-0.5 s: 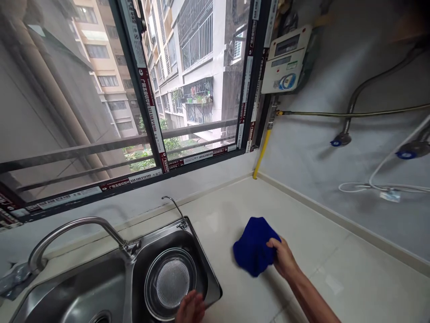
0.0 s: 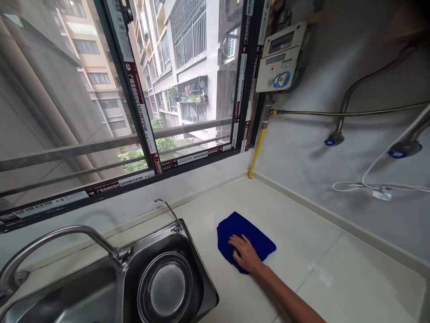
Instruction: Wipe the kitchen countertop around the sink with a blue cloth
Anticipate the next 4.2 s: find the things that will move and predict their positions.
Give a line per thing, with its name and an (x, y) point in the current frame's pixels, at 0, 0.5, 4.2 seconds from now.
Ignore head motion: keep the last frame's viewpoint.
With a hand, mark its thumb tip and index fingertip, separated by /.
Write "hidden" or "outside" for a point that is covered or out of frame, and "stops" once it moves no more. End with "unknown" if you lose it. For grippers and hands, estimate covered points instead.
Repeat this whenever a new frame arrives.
blue cloth: (243, 241) (227, 259) (309, 222)
right hand: (234, 253)/(226, 245) (218, 269)/(210, 251) (296, 214)/(308, 213)

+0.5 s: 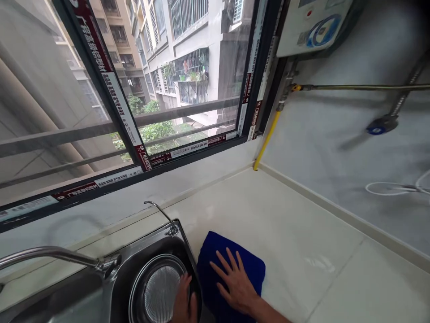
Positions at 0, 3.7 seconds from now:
blue cloth: (228, 272) (322, 224)
right hand: (218, 283)/(209, 262) (307, 213)/(322, 212)

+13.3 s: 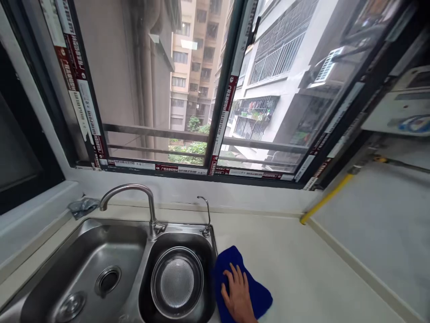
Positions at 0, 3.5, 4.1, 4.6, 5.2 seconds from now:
blue cloth: (240, 284) (229, 229) (234, 264) (244, 308) outside
right hand: (224, 285)/(224, 274) (221, 227)/(219, 219) (222, 261)/(222, 249) (229, 305)/(226, 285) outside

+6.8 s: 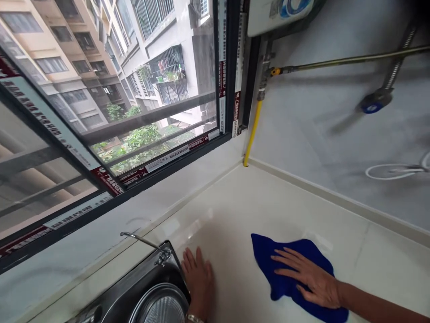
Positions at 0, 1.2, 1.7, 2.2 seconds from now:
blue cloth: (298, 274) (274, 185) (249, 180) (224, 194)
right hand: (296, 280)/(276, 272) (259, 183)/(261, 176) (235, 177)/(241, 172) (210, 191)/(215, 185)

